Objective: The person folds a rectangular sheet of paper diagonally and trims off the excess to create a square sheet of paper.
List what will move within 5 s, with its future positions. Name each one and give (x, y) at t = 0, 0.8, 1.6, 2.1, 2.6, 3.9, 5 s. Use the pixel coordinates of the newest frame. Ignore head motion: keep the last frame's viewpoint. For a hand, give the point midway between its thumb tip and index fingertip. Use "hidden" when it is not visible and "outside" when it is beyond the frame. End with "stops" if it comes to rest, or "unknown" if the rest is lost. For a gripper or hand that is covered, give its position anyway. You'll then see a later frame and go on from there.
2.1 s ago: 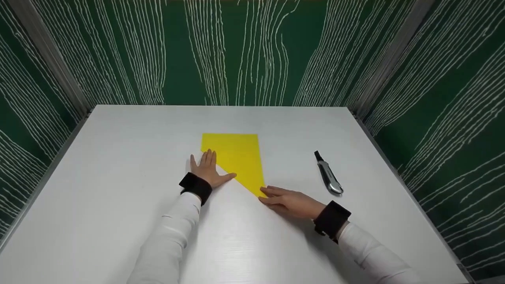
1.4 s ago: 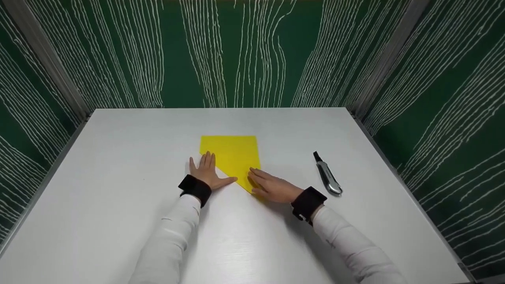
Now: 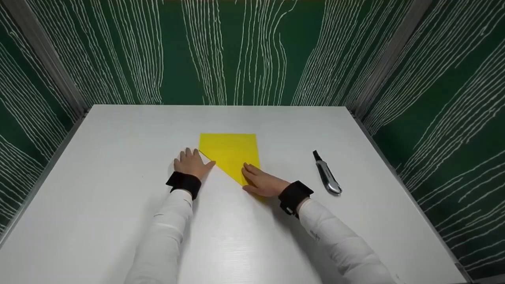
yellow sheet of paper: (234, 159) (231, 162) (230, 159) (233, 157) (240, 158) (246, 164) (249, 179)

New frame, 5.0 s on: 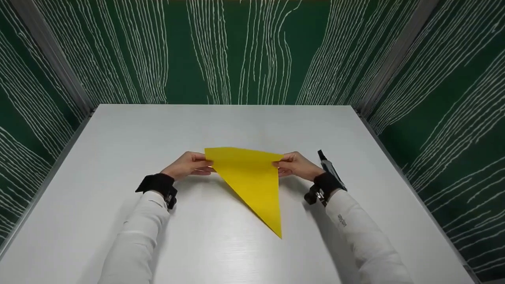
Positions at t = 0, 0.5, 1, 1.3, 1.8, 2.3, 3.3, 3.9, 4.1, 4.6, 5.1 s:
yellow sheet of paper: (253, 178) (253, 185) (255, 184) (254, 182) (252, 181) (253, 183) (252, 185) stops
left hand: (224, 161) (224, 162) (225, 162) (228, 159) (229, 160) (237, 165) (251, 165) stops
right hand: (281, 163) (281, 163) (283, 161) (279, 158) (277, 157) (276, 157) (270, 163) (261, 166) stops

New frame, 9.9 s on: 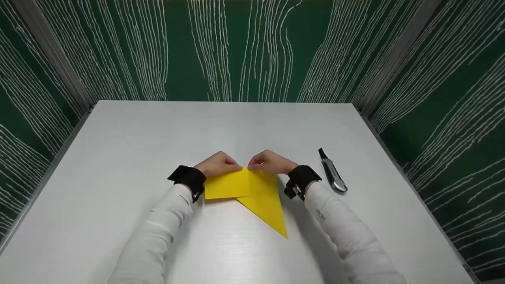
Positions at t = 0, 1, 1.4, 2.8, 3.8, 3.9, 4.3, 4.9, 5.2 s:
left hand: (251, 168) (243, 169) (241, 169) (231, 168) (220, 168) (220, 168) (220, 169) (237, 168) (244, 171)
right hand: (259, 167) (264, 166) (265, 166) (269, 166) (276, 168) stops

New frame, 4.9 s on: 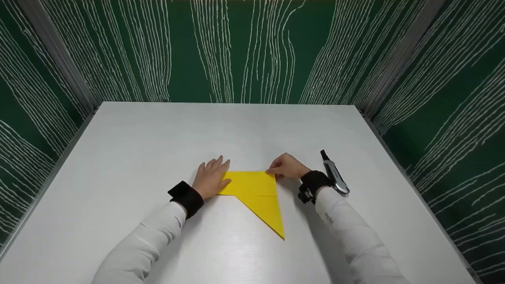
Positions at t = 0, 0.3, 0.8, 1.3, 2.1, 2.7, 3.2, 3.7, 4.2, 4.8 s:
right hand: (278, 172) (278, 170) (274, 167) (248, 176) (264, 174) unknown

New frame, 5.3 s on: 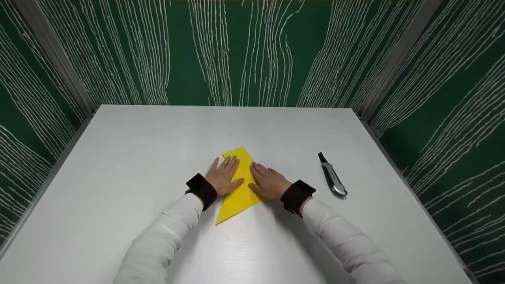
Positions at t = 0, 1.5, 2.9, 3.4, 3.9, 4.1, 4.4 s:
yellow sheet of paper: (240, 185) (245, 176) stops
silver and black utility knife: (332, 176) (332, 176) (332, 175) (333, 175) (325, 172) (318, 173) (297, 181)
right hand: (259, 176) (262, 173) (333, 161) (337, 173) (331, 171) (323, 170) (304, 181)

